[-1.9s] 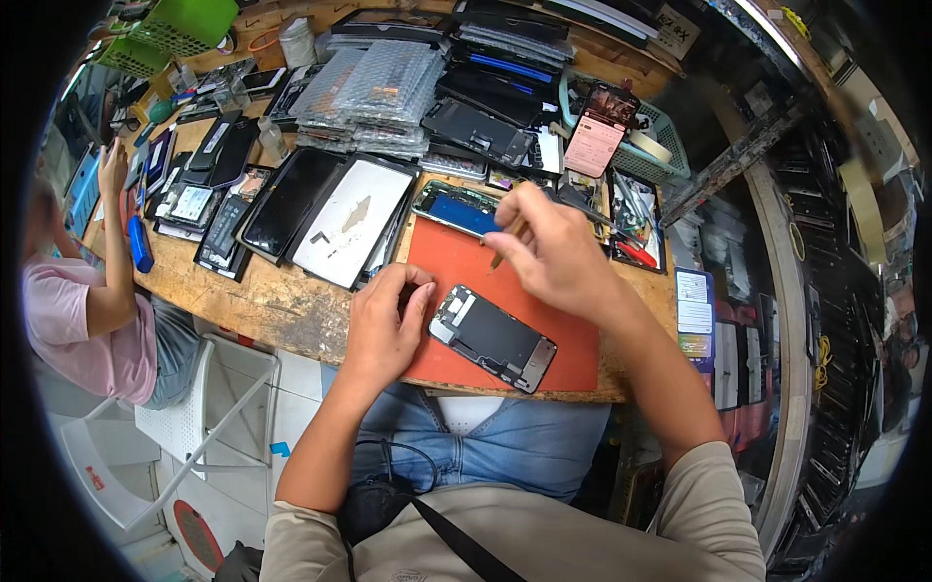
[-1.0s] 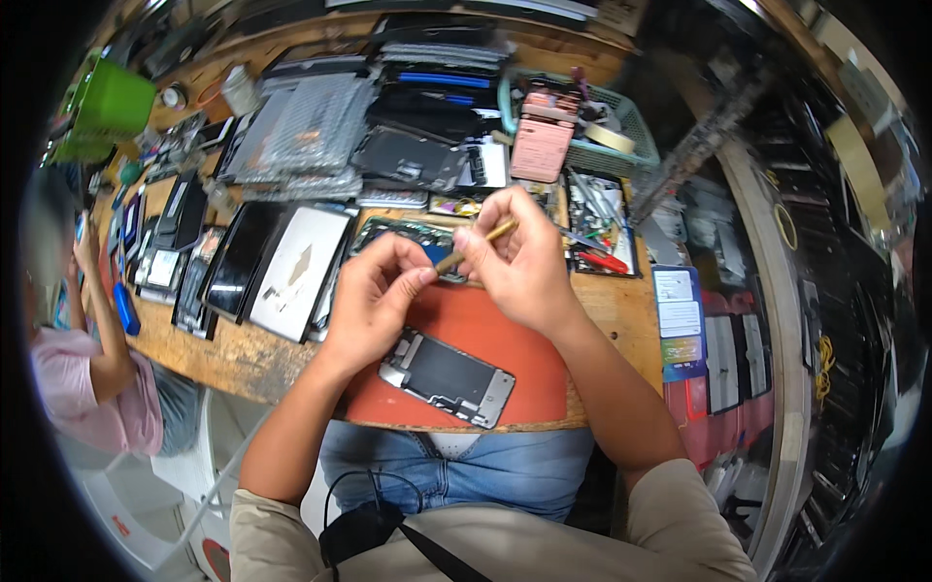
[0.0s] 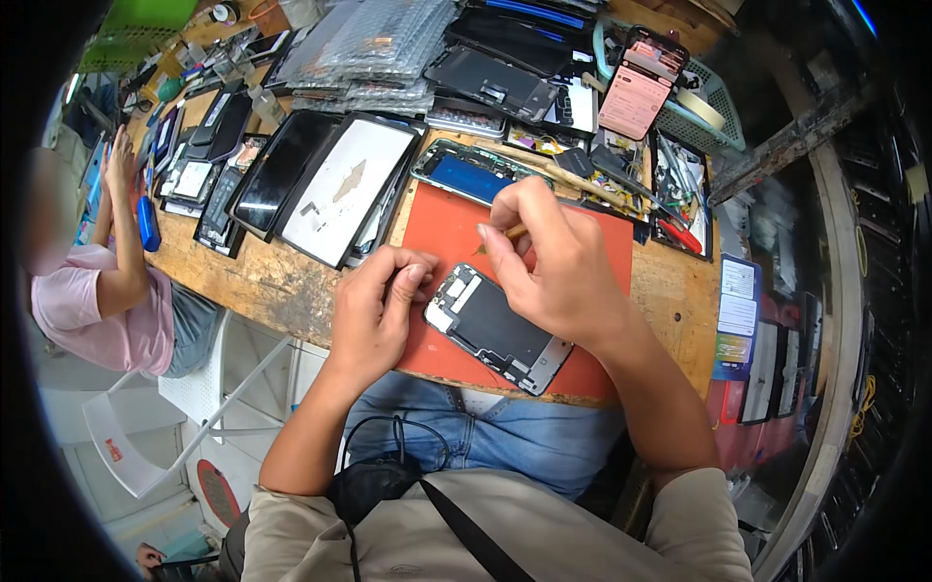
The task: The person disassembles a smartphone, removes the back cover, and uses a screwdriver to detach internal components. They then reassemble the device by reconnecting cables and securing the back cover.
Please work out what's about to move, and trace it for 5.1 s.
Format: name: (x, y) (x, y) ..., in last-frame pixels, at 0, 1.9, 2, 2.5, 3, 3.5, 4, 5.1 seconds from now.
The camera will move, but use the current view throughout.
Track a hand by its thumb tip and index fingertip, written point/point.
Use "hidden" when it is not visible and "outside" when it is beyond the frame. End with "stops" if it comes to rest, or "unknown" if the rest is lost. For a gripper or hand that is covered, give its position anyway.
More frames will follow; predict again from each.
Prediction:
gold precision screwdriver: (505, 237) hidden hidden hidden (483, 239) (528, 221) (712, 183) (491, 253)
left hand: (418, 263)/(425, 269) (437, 263)/(435, 263) (431, 257)/(431, 258) (443, 269)/(441, 256) (453, 274)/(451, 265) (440, 268)/(443, 268) (433, 265)/(434, 271) (437, 268)/(433, 267)
right hand: (490, 237)/(501, 222) (462, 269)/(458, 237) (467, 258)/(465, 235) (468, 256)/(454, 231) (500, 242)/(491, 211) (536, 200)/(558, 190) (716, 160)/(728, 169) (483, 241)/(496, 231)

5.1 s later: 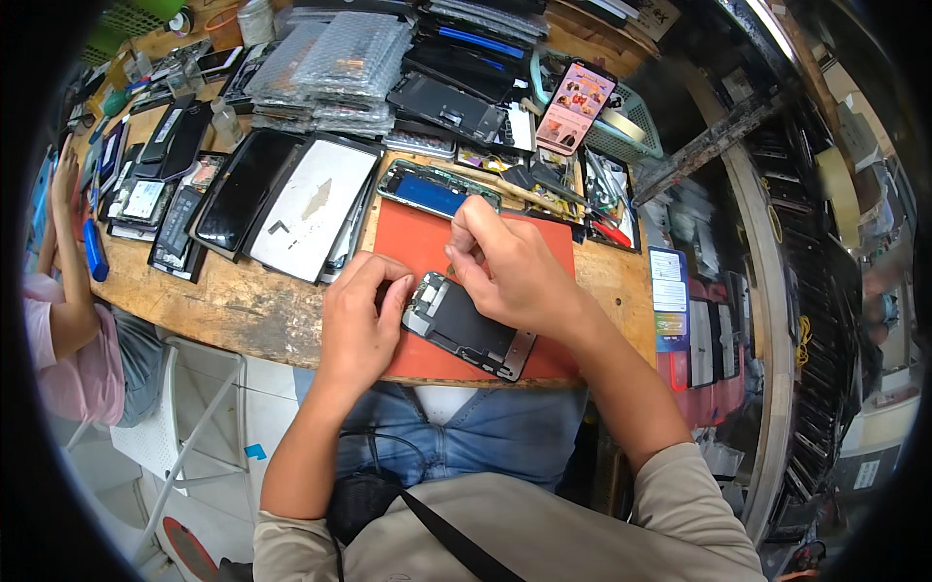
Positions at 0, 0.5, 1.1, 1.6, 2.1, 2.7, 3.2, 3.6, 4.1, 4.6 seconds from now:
gold precision screwdriver: (460, 260) hidden hidden (457, 254) (459, 256) (436, 283) (431, 287) hidden hidden hidden
left hand: (404, 281)/(401, 280) (408, 284)/(401, 284) (405, 275)/(399, 283) (413, 287)/(416, 280) (419, 288)/(422, 279) (410, 283)/(403, 281) stops
right hand: (451, 251)/(465, 240) (445, 253)/(463, 242) (447, 275)/(444, 254) (469, 263)/(462, 234) (453, 247)/(469, 232) (438, 276)/(448, 260) (435, 280)/(442, 265) (431, 283)/(438, 268) (434, 287)/(437, 272) (432, 293)/(438, 281)

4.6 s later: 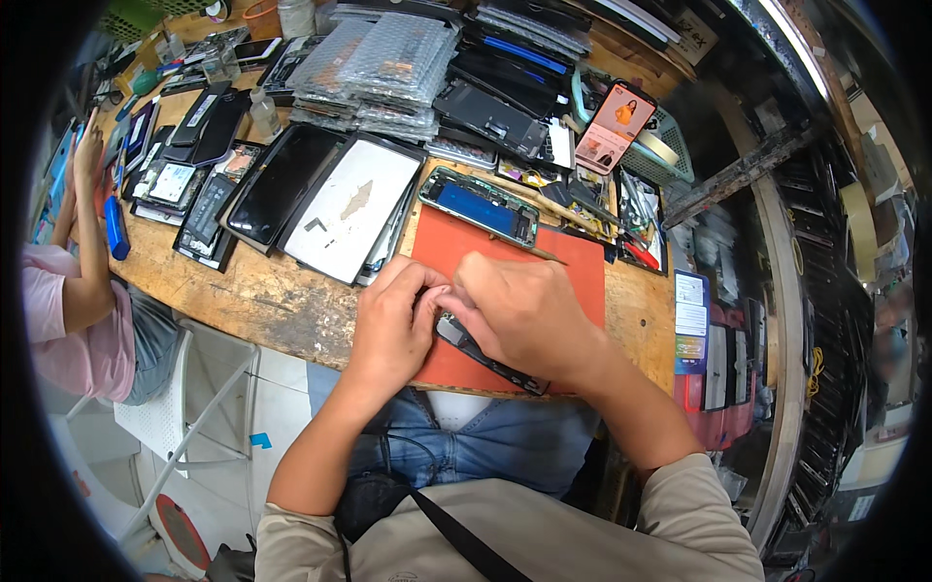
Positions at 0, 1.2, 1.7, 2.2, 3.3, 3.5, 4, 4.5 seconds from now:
gold precision screwdriver: hidden (477, 288) (469, 300) hidden (611, 215) (592, 214) (564, 227) hidden
left hand: (439, 288)/(437, 284) (431, 314)/(429, 309) (430, 313)/(428, 308) (435, 313)/(429, 308) (346, 174)/(345, 167) (336, 150)/(334, 148) (336, 148)/(332, 148) (335, 242)/(345, 230)
right hand: (466, 302)/(475, 291) (481, 276)/(496, 259) (476, 288)/(485, 271) (460, 300)/(469, 284) (602, 209)/(601, 205) (591, 205)/(590, 203) (571, 216)/(568, 208) (576, 217)/(573, 207)

